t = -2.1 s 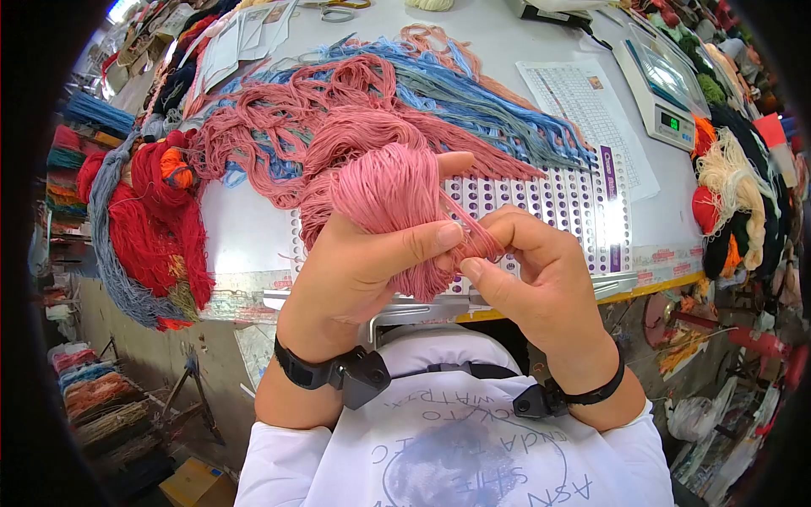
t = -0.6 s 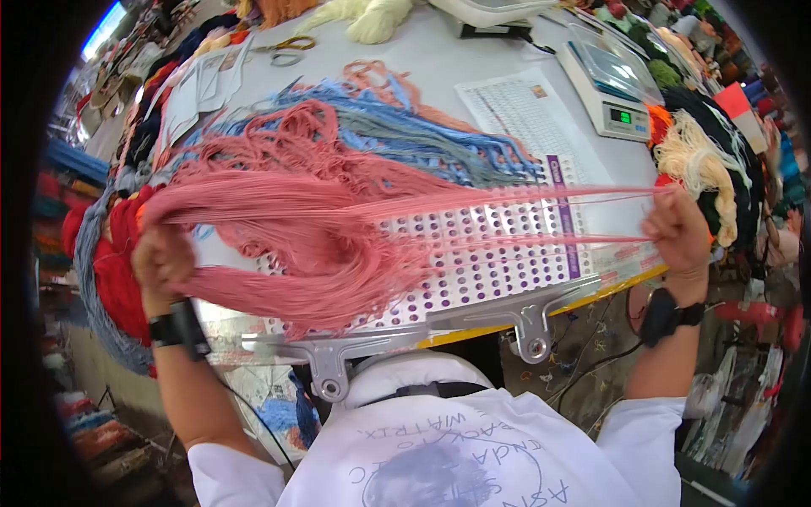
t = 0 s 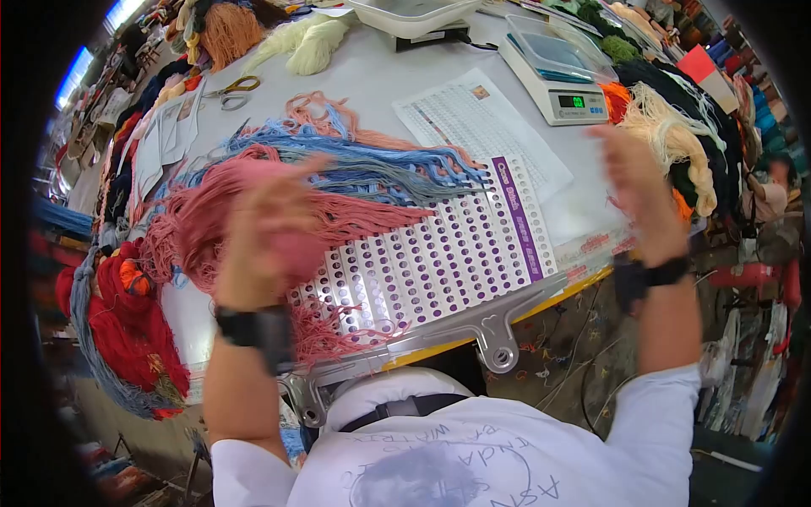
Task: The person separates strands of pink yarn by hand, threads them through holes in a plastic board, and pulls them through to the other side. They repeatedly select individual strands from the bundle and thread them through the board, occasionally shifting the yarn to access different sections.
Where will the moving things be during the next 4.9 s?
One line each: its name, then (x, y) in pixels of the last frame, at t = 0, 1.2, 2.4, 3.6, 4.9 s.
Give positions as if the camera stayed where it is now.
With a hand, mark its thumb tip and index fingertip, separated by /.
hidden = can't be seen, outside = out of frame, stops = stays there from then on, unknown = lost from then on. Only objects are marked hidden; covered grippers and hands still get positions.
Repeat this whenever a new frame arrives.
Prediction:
large pink yarn bundle: (247, 222) (349, 201) (332, 189) (271, 276) (264, 303)
small bunch of pink yarn strands: (613, 177) (528, 194) (419, 202) hidden hidden
small bunch of pink yarn strands: hidden hidden hidden (336, 285) (331, 320)
left hand: (290, 197)/(298, 173) (436, 201)/(436, 207) (341, 176)/(340, 181) (304, 284)/(343, 260) (287, 310)/(331, 285)
right hand: (613, 134)/(597, 131) (471, 219)/(463, 209) (474, 210)/(468, 198) (353, 300)/(342, 300) (341, 352)/(346, 342)

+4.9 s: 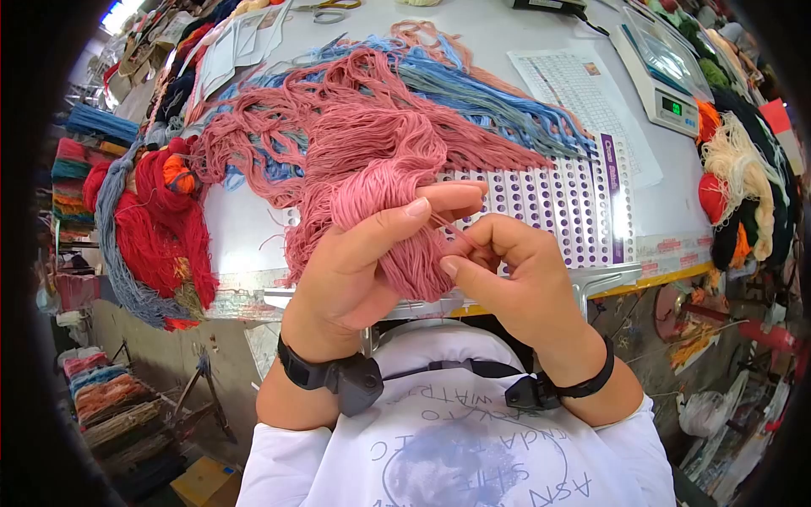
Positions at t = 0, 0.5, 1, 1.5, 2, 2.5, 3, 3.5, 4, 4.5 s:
large pink yarn bundle: (375, 190) (368, 184) (367, 184) (367, 186) (367, 182) (364, 178) (366, 177) (369, 179) (311, 164) (354, 91)
small bunch of pink yarn strands: (454, 231) (453, 212) (456, 223) (459, 219) (452, 211) (455, 225) (454, 216) (462, 211) (670, 193) (717, 189)
left hand: (412, 202)/(463, 191) (417, 215)/(448, 181) (403, 198)/(453, 183) (426, 226)/(439, 168) (426, 218)/(437, 167) (428, 211)/(434, 159) (425, 222)/(411, 136) (428, 235)/(428, 136) (157, 147)/(155, 154) (395, 76)/(417, 69)
right hand: (450, 272)/(458, 262) (458, 250)/(456, 240) (448, 262)/(451, 256) (465, 260)/(460, 254) (450, 256)/(453, 247) (439, 260)/(453, 252) (456, 254)/(455, 248) (466, 249)/(462, 241) (753, 199)/(749, 202) (731, 141)/(721, 134)

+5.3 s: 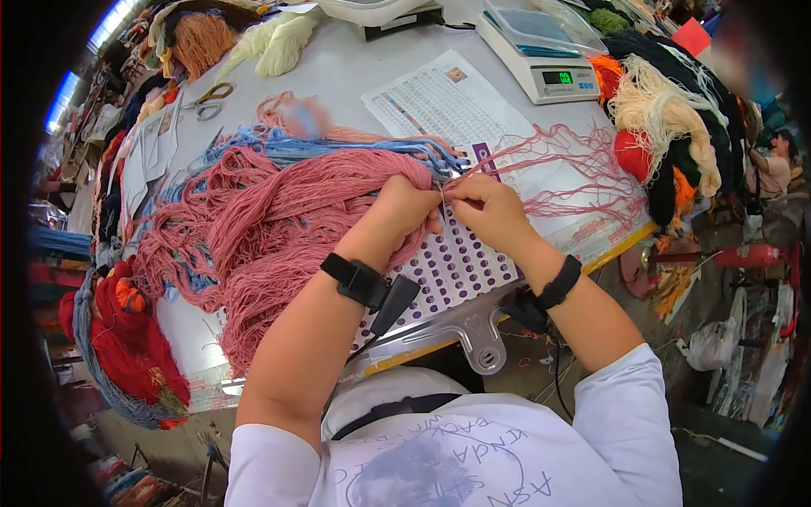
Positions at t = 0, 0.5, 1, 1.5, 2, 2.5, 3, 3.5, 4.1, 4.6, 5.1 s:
large pink yarn bundle: (329, 188) (331, 204) (350, 170) (347, 182) (356, 173) (359, 170) (347, 161) (240, 215) (257, 249) (233, 281) (228, 292)
small bunch of pink yarn strands: (526, 165) (452, 196) (455, 184) (445, 181) (448, 181) (450, 176) (431, 178) (359, 196) (316, 174) stops
left hand: (441, 197)/(440, 207) (321, 150)/(329, 150) (449, 185)/(453, 180) (417, 179)/(407, 185) (421, 184)/(414, 177) (442, 192)/(433, 184) (394, 165)/(386, 167) (176, 177)/(181, 171) (282, 247)/(340, 225) (279, 303)/(298, 253) (269, 312)/(285, 256)
right hand: (455, 203)/(453, 194) (466, 194)/(463, 187) (462, 182)/(460, 168) (464, 189)/(457, 178) (453, 192)/(448, 182) (454, 187)/(453, 180) (467, 192)/(458, 177) (457, 199)/(459, 180) (336, 293)/(340, 286) (323, 323)/(316, 321) (322, 328)/(312, 327)

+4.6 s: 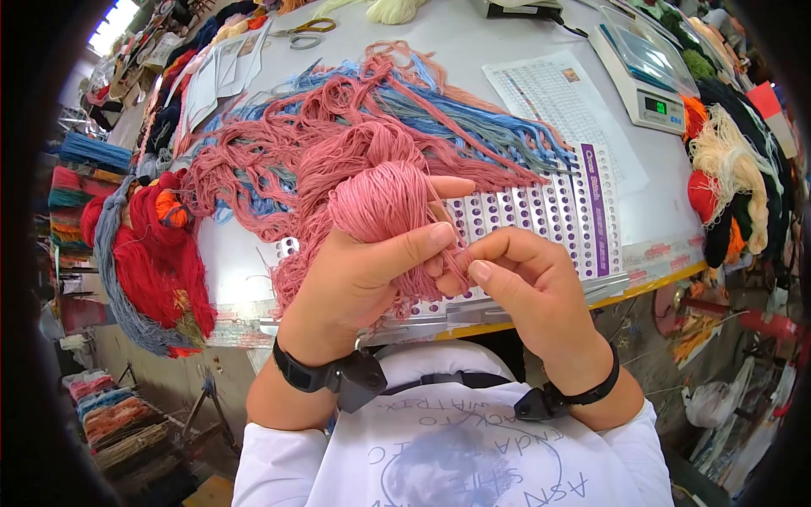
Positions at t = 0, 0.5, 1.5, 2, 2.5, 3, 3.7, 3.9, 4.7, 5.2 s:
large pink yarn bundle: (375, 198) (361, 210) (356, 222) (370, 223) (366, 227) (336, 223) (290, 202) (279, 204) (467, 129) (478, 131)
small bunch of pink yarn strands: (456, 260) (450, 249) (445, 263) (459, 261) (457, 257) (433, 268) (652, 219) (712, 249) (646, 178) (636, 188)
left hand: (445, 234)/(460, 189) (431, 241)/(441, 188) (417, 253)/(441, 203) (399, 229)/(461, 208) (411, 252)/(454, 222) (371, 247)/(426, 224) (163, 160)/(158, 175) (139, 164)/(136, 171) (568, 182)/(565, 187) (553, 163)/(555, 164)
right hand: (475, 269)/(462, 266) (470, 275)/(454, 272) (458, 291)/(451, 281) (438, 304)/(440, 296) (448, 286)/(449, 277) (416, 300)/(422, 296) (734, 220)/(729, 226) (786, 247)/(784, 256) (572, 182)/(572, 183) (580, 198)/(574, 187)

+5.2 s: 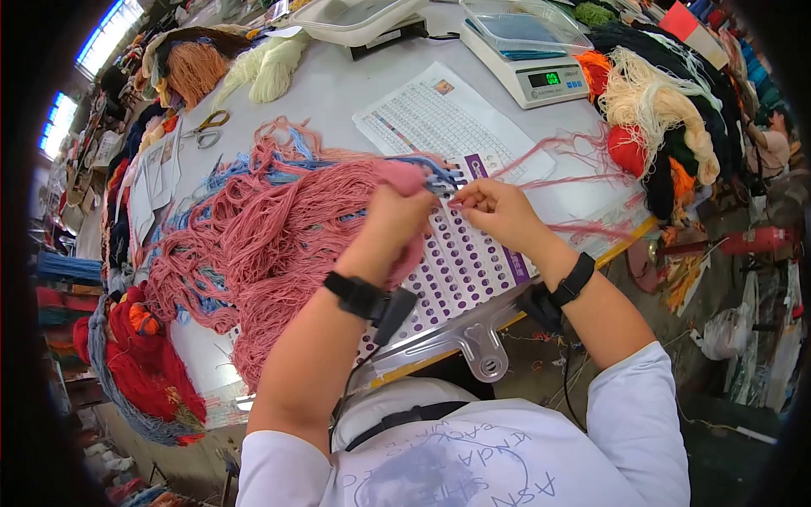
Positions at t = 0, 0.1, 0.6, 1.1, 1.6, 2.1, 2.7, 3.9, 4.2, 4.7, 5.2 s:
large pink yarn bundle: (342, 193) (334, 186) (353, 179) (254, 234) (262, 259) (238, 295) (220, 324) (210, 336) (209, 339) (206, 335) (204, 333)
small bunch of pink yarn strands: (526, 181) (460, 203) (457, 187) (368, 208) (341, 211) (310, 216) stops
small bunch of pink yarn strands: hidden hidden hidden hidden hidden hidden (289, 361) (283, 355) (286, 356) (285, 352) (281, 346)
left hand: (424, 194)/(428, 193) (362, 176)/(370, 171) (448, 197)/(452, 191) (209, 200)/(209, 190) (277, 259)/(334, 220) (254, 311)/(315, 264) (255, 350)/(268, 287) (249, 372)/(243, 279) (250, 379)/(240, 280) (229, 358)/(240, 282) (221, 350)/(243, 284)
right hand: (467, 215)/(459, 206) (469, 211)/(459, 203) (465, 194)/(470, 186) (470, 198)/(466, 191) (338, 292)/(335, 275) (310, 338)/(312, 326) (301, 358)/(296, 362) (303, 383)/(299, 371) (297, 377)/(296, 358) (278, 367)/(284, 357) (290, 365)/(294, 359)

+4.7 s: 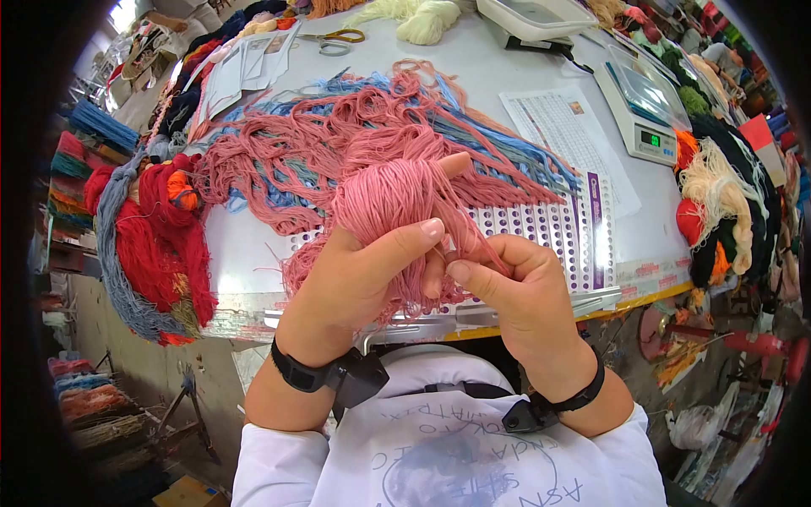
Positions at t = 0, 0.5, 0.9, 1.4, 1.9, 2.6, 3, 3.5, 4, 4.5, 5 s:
large pink yarn bundle: (383, 198) (375, 196) (377, 191) (388, 184) (309, 196) (510, 155) (514, 154) (513, 141) (542, 148) (486, 149) (407, 151)
small bunch of pink yarn strands: (487, 251) (475, 245) (485, 226) (478, 226) (654, 242) (661, 248) (652, 242) (604, 212) (606, 199) (549, 176) (525, 159)
left hand: (440, 228)/(451, 165) (426, 217)/(451, 168) (418, 208)/(456, 174) (437, 213)/(457, 157) (171, 138)/(168, 144) (587, 201)/(587, 206) (585, 208)/(582, 215) (550, 152)/(550, 159) (597, 186)/(602, 185) (491, 117)/(489, 110) (371, 63)/(365, 62)
right hand: (456, 268)/(453, 263) (454, 274)/(458, 269) (479, 250)/(474, 233) (468, 238)/(465, 239) (729, 247)/(725, 250) (600, 199)/(595, 201) (594, 209)/(592, 207) (603, 215)/(600, 207) (609, 205)/(611, 200) (601, 215)/(599, 202) (591, 216)/(588, 206)

